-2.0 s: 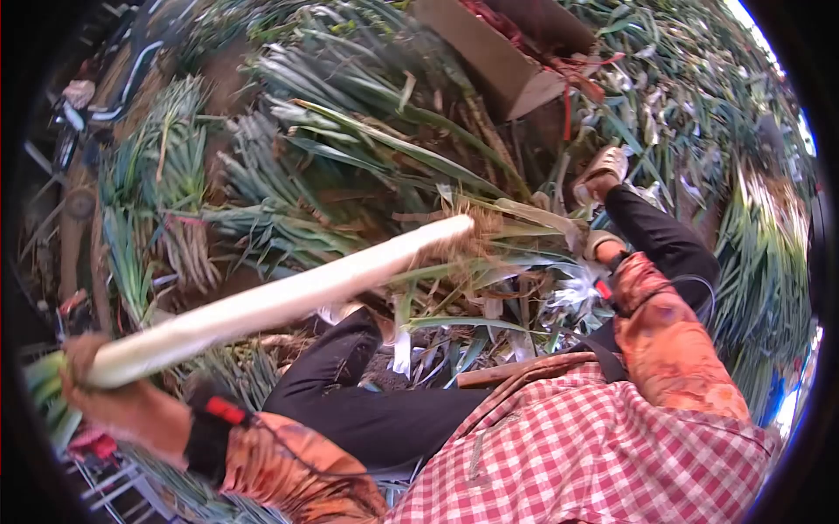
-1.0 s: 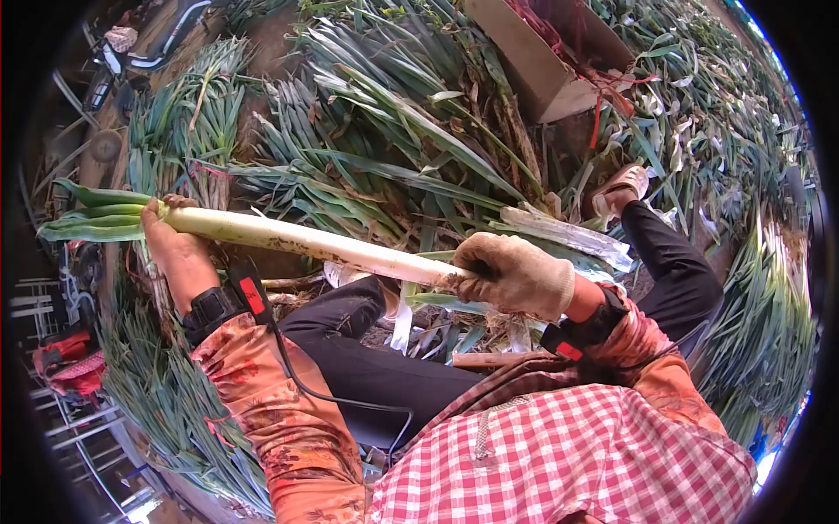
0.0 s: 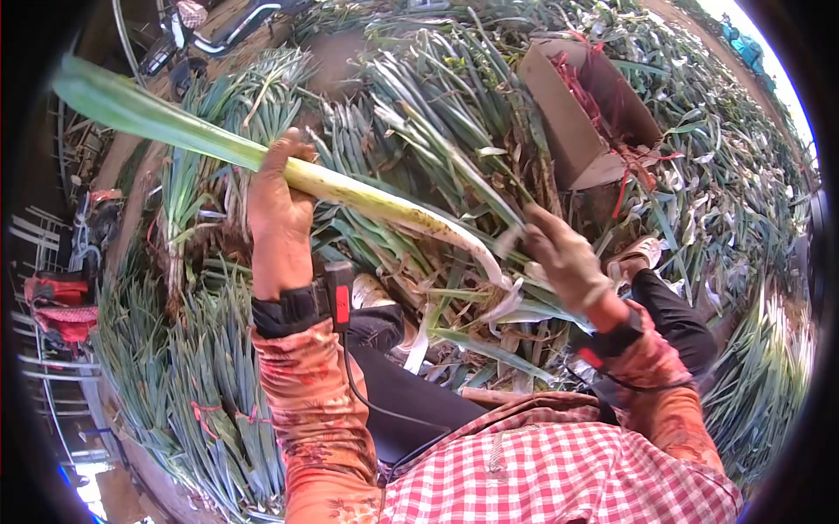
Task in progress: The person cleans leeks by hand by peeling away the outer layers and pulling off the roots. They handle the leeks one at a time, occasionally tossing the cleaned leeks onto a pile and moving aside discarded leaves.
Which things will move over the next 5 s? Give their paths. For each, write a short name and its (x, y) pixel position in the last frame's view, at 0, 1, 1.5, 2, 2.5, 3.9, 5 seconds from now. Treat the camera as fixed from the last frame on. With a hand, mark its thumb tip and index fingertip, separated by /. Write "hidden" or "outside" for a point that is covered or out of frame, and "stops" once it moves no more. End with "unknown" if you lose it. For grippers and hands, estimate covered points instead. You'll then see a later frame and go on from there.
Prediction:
large leek with a long white stalk: (334, 187) (364, 191) (361, 193) (378, 188) (326, 212) (345, 216) (353, 220)
left hand: (288, 134)/(285, 139) (312, 134)/(312, 149) (295, 122)/(294, 137) (284, 114)/(313, 115) (189, 169)/(239, 143) (218, 159)/(266, 138) (232, 147)/(281, 132)
right hand: (531, 234)/(536, 211) (409, 174)/(418, 146) (523, 291)/(523, 281) (419, 200)/(422, 182) (475, 257)/(467, 249) (448, 272)/(435, 263) (455, 284)/(442, 264)

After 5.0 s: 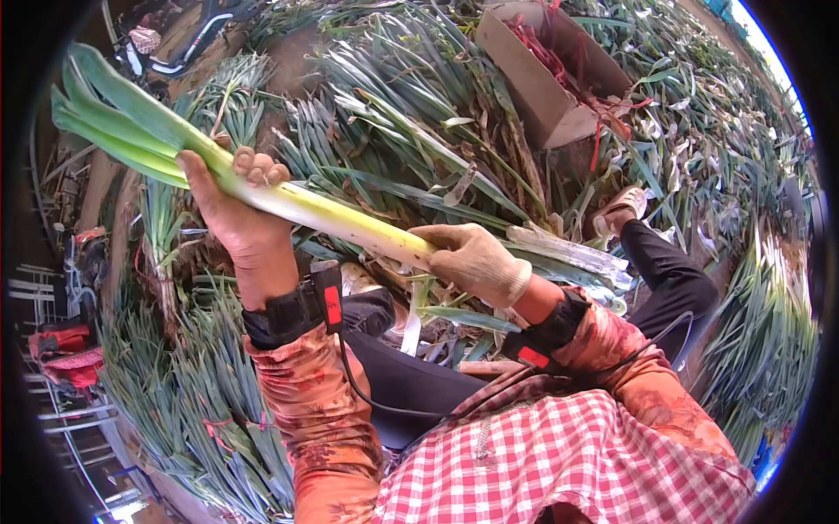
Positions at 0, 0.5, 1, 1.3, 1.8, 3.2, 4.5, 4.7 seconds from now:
large leek with a long white stalk: (308, 210) (312, 206) (313, 206) (285, 222) (293, 236) (323, 220) (350, 223) (359, 225)
left hand: (181, 162)/(224, 137) (198, 152)/(241, 132) (194, 156)/(223, 152) (148, 191)/(180, 171) (131, 240)/(152, 187) (137, 227)/(160, 206) (162, 202)/(172, 200) (162, 205)/(174, 207)
right hand: (425, 258)/(411, 239) (430, 262)/(403, 234) (370, 229)/(361, 193) (475, 268)/(478, 256) (465, 234)/(459, 236) (554, 220)/(549, 226) (541, 279)/(530, 265) (543, 277)/(533, 266)

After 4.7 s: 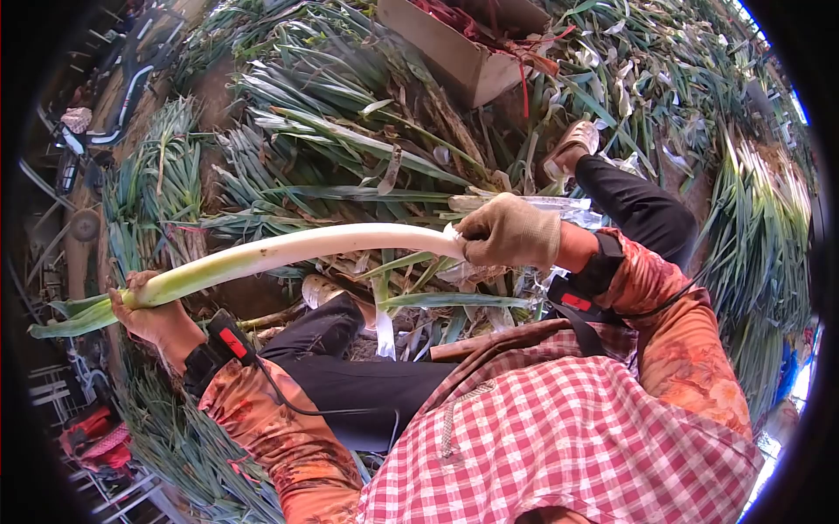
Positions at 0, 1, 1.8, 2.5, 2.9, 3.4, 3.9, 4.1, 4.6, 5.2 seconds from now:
large leek with a long white stalk: (262, 255) (197, 286) (220, 251) (214, 218) (207, 225) (200, 214) (225, 229) (218, 237) (208, 223) (287, 121)
left hand: (114, 288)/(125, 285) (98, 298)/(104, 249) (127, 229)/(138, 213) (176, 188)/(183, 189) (152, 191)/(161, 190) (158, 179)/(169, 171) (147, 201)/(147, 210) (136, 210)/(138, 218) (130, 184)/(126, 191) (282, 64)/(277, 57)
right hand: (469, 252)/(458, 241) (513, 208)/(513, 194) (348, 261)/(332, 248) (255, 228)/(229, 171) (364, 279)/(359, 271) (356, 305)/(350, 292) (475, 258)/(483, 246) (532, 225)/(537, 217) (419, 190)/(438, 200) (388, 237)/(388, 192)

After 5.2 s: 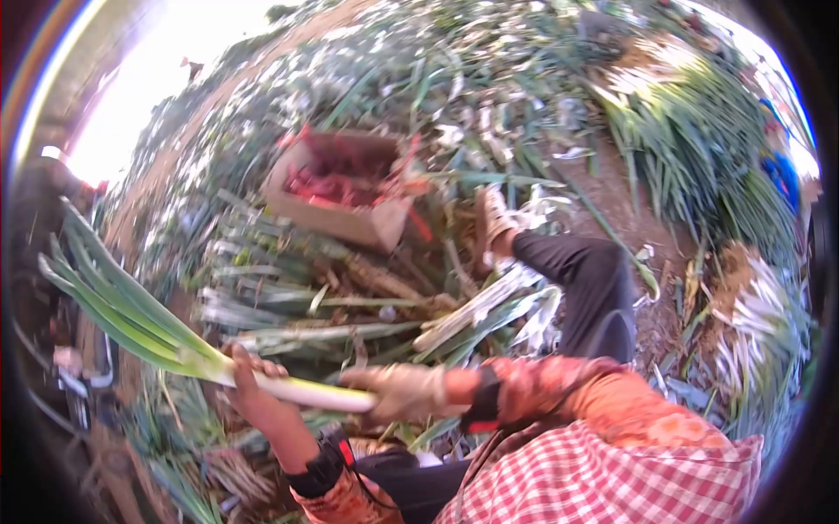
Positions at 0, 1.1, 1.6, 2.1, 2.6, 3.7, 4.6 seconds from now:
large leek with a long white stalk: (262, 383) (773, 256) (762, 264) (717, 80) hidden hidden hidden
leek with long green leaves: hidden hidden hidden hidden hidden (321, 252) (310, 340)
left hand: (237, 353)/(229, 342) (540, 301)/(527, 283) (522, 305)/(514, 290) (498, 313)/(494, 311) (485, 338)/(479, 336) (302, 442)/(306, 431) (293, 350)/(308, 335)
right hand: (365, 420)/(351, 387) (769, 244)/(768, 245) (756, 251)/(753, 254) (722, 80)/(716, 93) (604, 279)/(602, 283) (395, 298)/(406, 283) (444, 364)/(425, 346)

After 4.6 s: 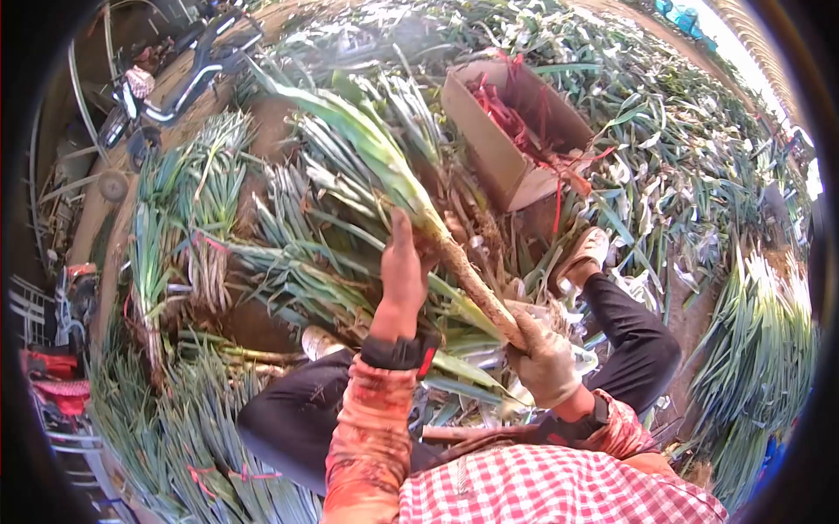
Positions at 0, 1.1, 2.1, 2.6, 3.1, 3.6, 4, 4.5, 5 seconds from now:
leek with long green leaves: (426, 220) (449, 256) (449, 248) (453, 248) (442, 246) (437, 254) (437, 241) (412, 227) (436, 266)
left hand: (402, 214)/(423, 214) (429, 263)/(437, 282) (433, 254)/(441, 263) (447, 239)/(447, 239) (427, 278)/(430, 279) (437, 250)/(435, 254) (473, 326)/(458, 333) (391, 175)/(386, 177) (443, 262)/(452, 275)
right hand: (515, 342)/(519, 315) (536, 376)/(531, 357) (529, 350)/(518, 334) (524, 354)/(523, 334) (527, 357)/(528, 327) (520, 358)/(518, 336) (529, 349)/(524, 327) (538, 372)/(525, 346) (505, 347)/(487, 322)

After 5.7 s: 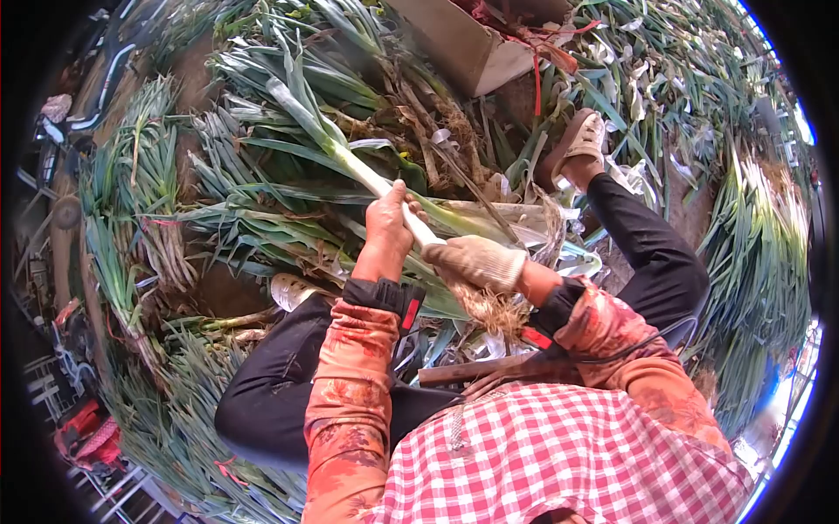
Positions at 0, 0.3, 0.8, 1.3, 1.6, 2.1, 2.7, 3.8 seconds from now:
leek with long green leaves: (380, 187) (373, 186) (359, 173) (330, 179) (276, 155) (236, 153) (220, 156) (241, 122)
left hand: (399, 178)/(402, 188) (362, 155)/(364, 164) (392, 163)/(392, 176) (309, 138)/(315, 147) (232, 116)/(273, 119) (178, 134)/(236, 115) (181, 121)/(203, 106) (253, 135)/(258, 112)
right hand: (424, 260)/(439, 276) (527, 320)/(518, 313) (532, 223)/(538, 206) (504, 312)/(514, 281) (444, 255)/(460, 181) (396, 302)/(355, 268) (325, 219)/(325, 192) (355, 237)/(366, 218)

